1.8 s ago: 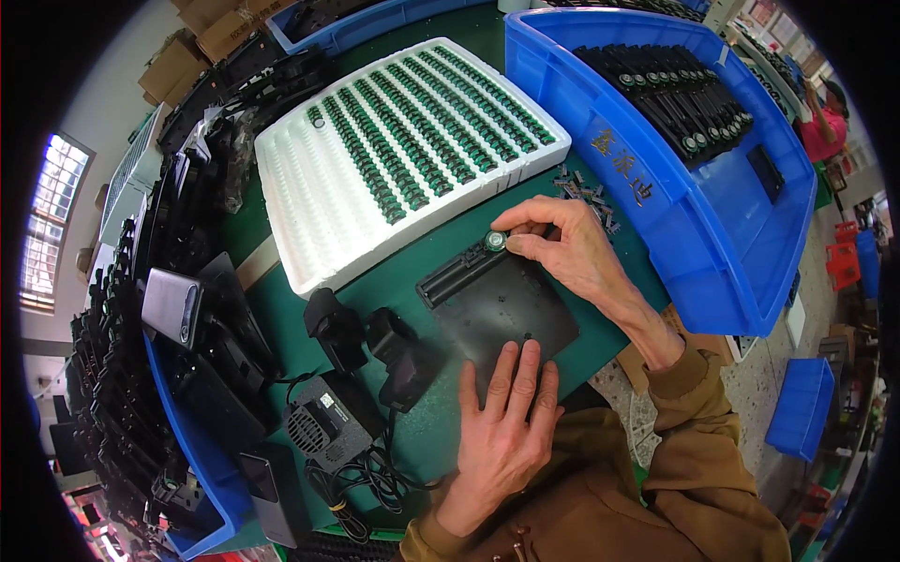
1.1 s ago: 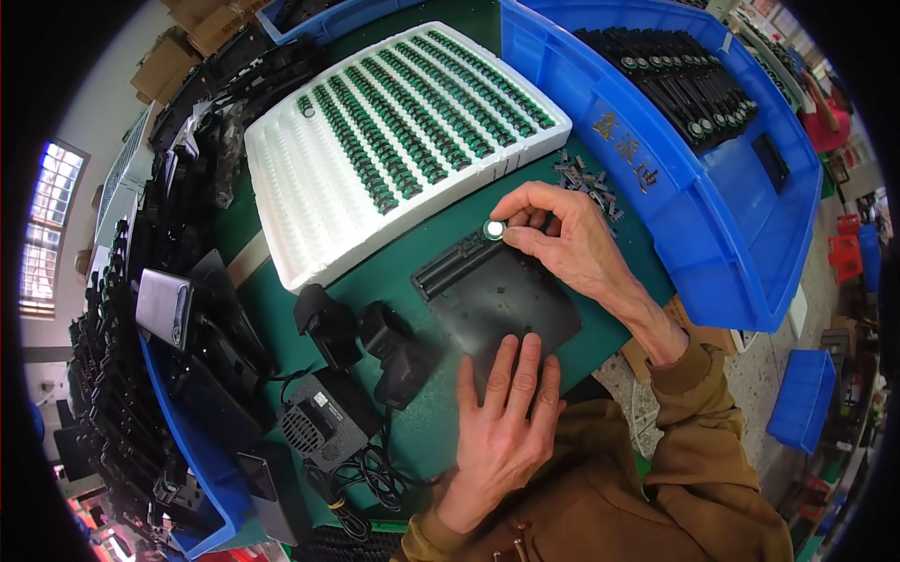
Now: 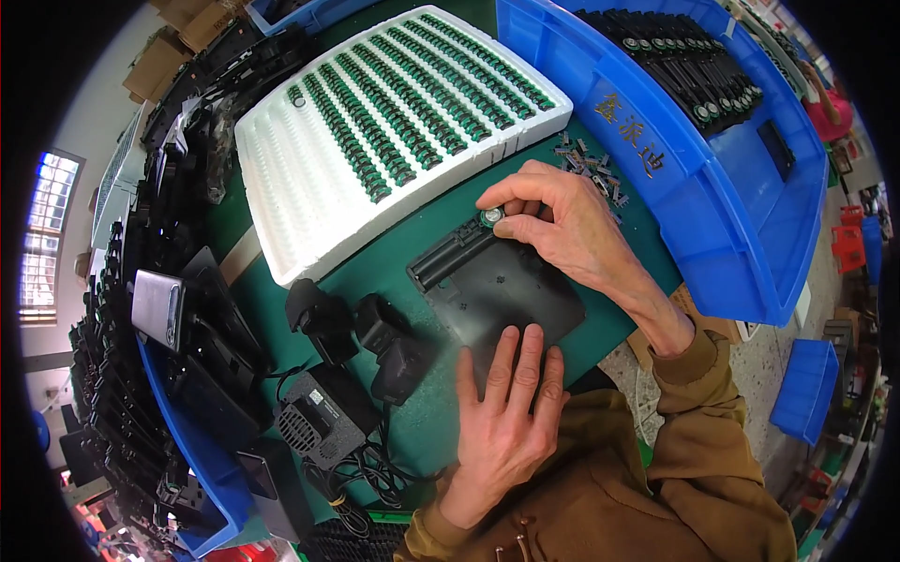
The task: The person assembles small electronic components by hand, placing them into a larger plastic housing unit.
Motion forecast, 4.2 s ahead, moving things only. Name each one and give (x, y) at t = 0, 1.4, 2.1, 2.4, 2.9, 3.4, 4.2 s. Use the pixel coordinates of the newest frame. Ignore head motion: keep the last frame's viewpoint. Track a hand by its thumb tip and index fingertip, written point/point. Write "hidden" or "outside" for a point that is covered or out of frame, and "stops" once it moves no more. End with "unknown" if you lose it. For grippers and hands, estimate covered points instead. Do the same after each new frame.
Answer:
small copper contact strip: hidden hidden hidden hidden (606, 220) (585, 236) (549, 265)
right hand: (502, 224)/(490, 207) (529, 224)/(514, 201) (501, 215)/(496, 203) (609, 234)/(602, 211) (611, 230)/(608, 208) (614, 233)/(600, 211) (558, 276)/(550, 253)

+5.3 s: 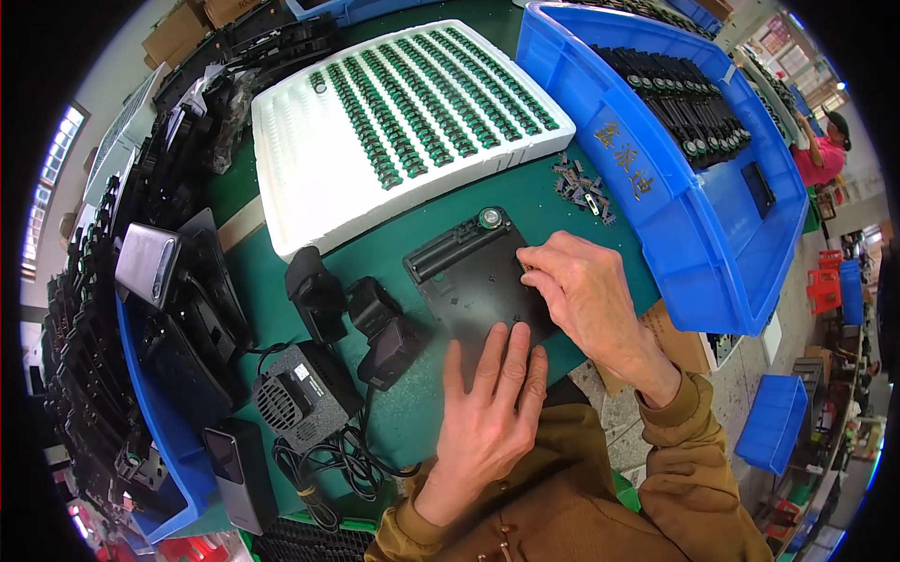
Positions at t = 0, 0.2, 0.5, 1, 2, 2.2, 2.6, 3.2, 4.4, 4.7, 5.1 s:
black plastic housing plate: hidden hidden hidden (482, 284) (490, 284) (489, 285) (492, 277) (647, 264) (682, 131) (639, 83) (595, 70)
round green and silver component: (491, 218) (491, 218) (491, 218) (491, 218) (491, 218) (491, 218) (509, 209) (715, 198) hidden hidden hidden
small copper contact strip: (525, 266) hidden hidden hidden (525, 264) (527, 264) (534, 261) (699, 270) (703, 153) (662, 97) (610, 83)
right hand: (532, 278)/(528, 261) (537, 276)/(530, 263) (537, 271)/(530, 264) (532, 267)/(531, 261) (524, 232)/(512, 203) (506, 236)/(483, 199) (512, 229)/(495, 202) (692, 217)/(699, 176) (708, 135)/(715, 129) (674, 83)/(678, 75) (628, 72)/(631, 61)

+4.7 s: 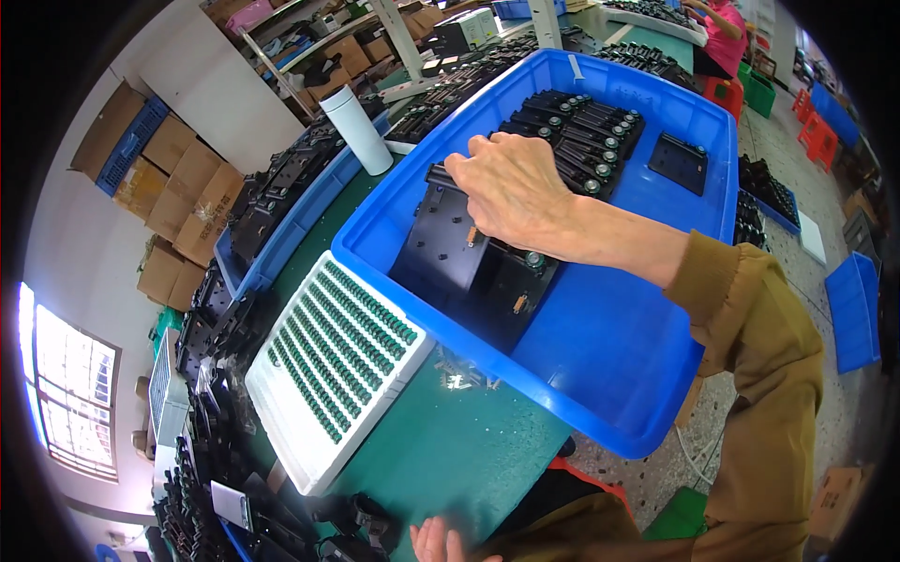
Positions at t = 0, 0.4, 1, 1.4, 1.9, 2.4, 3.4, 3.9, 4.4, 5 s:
black plastic housing plate: (450, 236) (417, 242) (421, 250) (400, 253) stops
small copper contact strip: (472, 235) (439, 247) (450, 260) (446, 259) hidden hidden hidden hidden hidden hidden
black plastic housing plate: hidden hidden hidden hidden (250, 309) (250, 309) (229, 322) (199, 305) (443, 470) (455, 473)
left hand: (497, 553)/(452, 528) (503, 557)/(458, 530) (510, 558)/(465, 530) (509, 551)/(471, 526) (538, 533)/(501, 503) (527, 529)/(511, 504) (550, 520)/(537, 495) (530, 528)/(516, 500) (485, 551)/(470, 554) (499, 520)/(467, 499)
right hand: (485, 193)/(482, 181) (453, 209)/(448, 197) (457, 225)/(452, 208) (448, 216)/(444, 191) (291, 417)/(292, 392) (260, 298)/(257, 281) (233, 299)/(228, 297) (217, 276)/(224, 270) (478, 460)/(479, 460) (485, 457)/(485, 448)

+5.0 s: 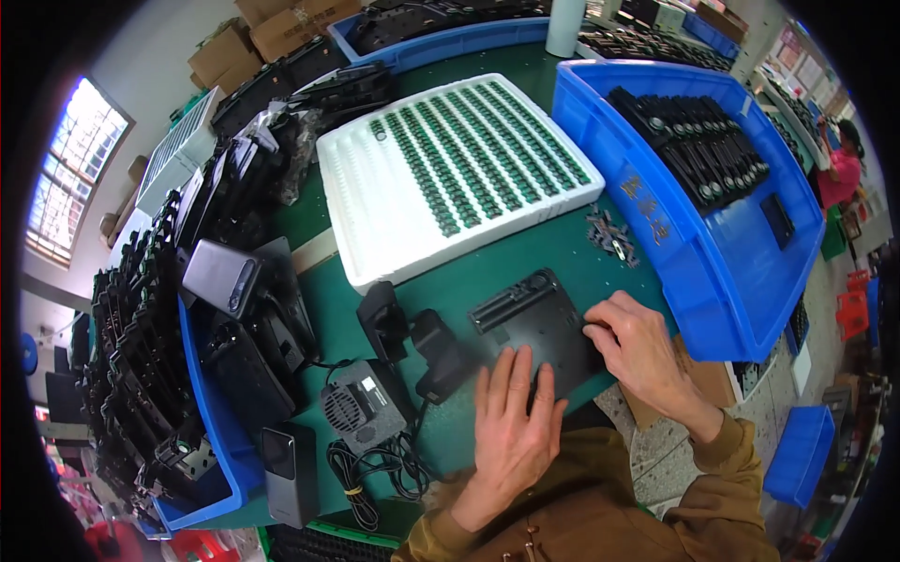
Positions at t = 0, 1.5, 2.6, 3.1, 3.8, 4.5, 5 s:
round green and silver component: hidden (394, 112) (538, 278) stops
right hand: (588, 328)/(592, 320) (401, 117)/(392, 108) (539, 288)/(543, 272) (545, 289)/(536, 272) (542, 286)/(539, 274) (609, 266)/(599, 246) (550, 279)/(538, 264)

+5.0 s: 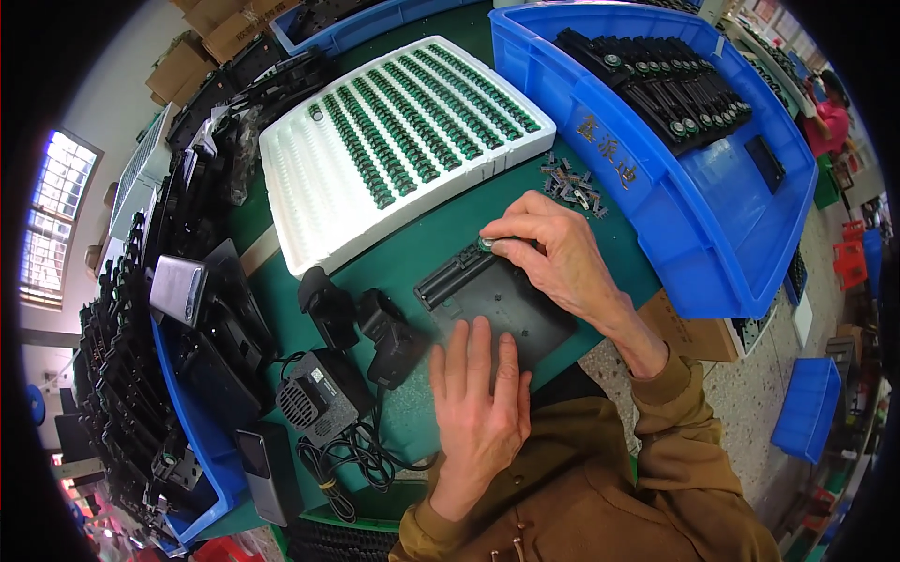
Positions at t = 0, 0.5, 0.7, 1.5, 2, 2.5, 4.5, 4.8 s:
small copper contact strip: hidden hidden hidden (542, 218) (531, 245) (524, 273) (539, 281) (536, 281)
right hand: (506, 241)/(491, 226) (533, 221)/(523, 204) (575, 193)/(565, 178) (548, 226)/(542, 209) (544, 244)/(539, 239) (534, 280)/(537, 276) (547, 290)/(539, 265) (535, 251)/(509, 216)

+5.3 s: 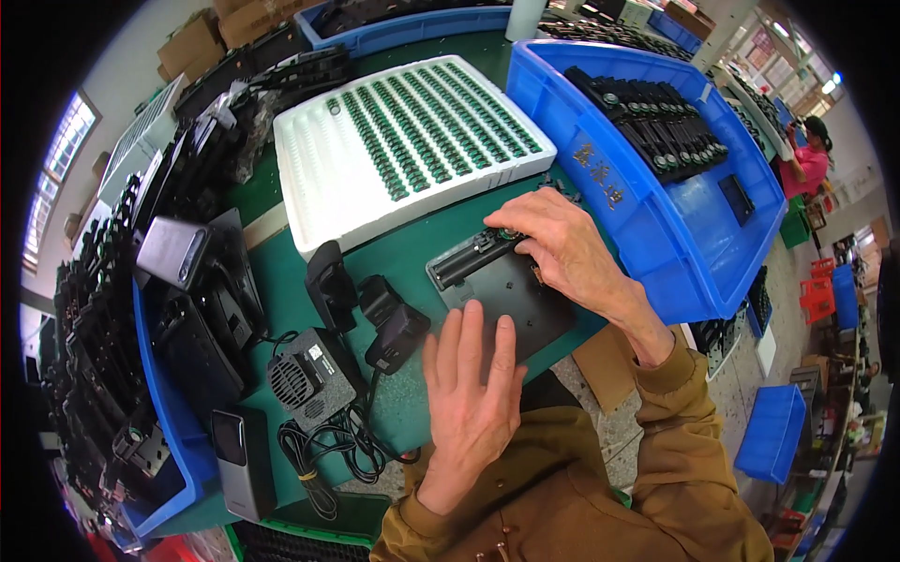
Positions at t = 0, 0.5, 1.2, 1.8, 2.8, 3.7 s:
black plastic housing plate: (502, 294) (627, 252) (668, 148) (731, 136) (684, 119) (733, 203)
round green and silver component: (509, 232) (688, 188) (719, 139) hidden hidden hidden
small copper contact strip: (539, 275) (678, 253) (697, 165) (749, 157) (702, 131) (749, 219)
left hand: (510, 372)/(504, 323) (531, 401)/(473, 325) (512, 385)/(478, 330) (528, 398)/(518, 338) (547, 385)/(540, 355) (524, 388)/(537, 338)
right hand: (527, 249)/(498, 220) (677, 210)/(672, 167) (714, 155)/(712, 128) (763, 151)/(762, 138) (710, 122)/(713, 117) (761, 206)/(760, 198)

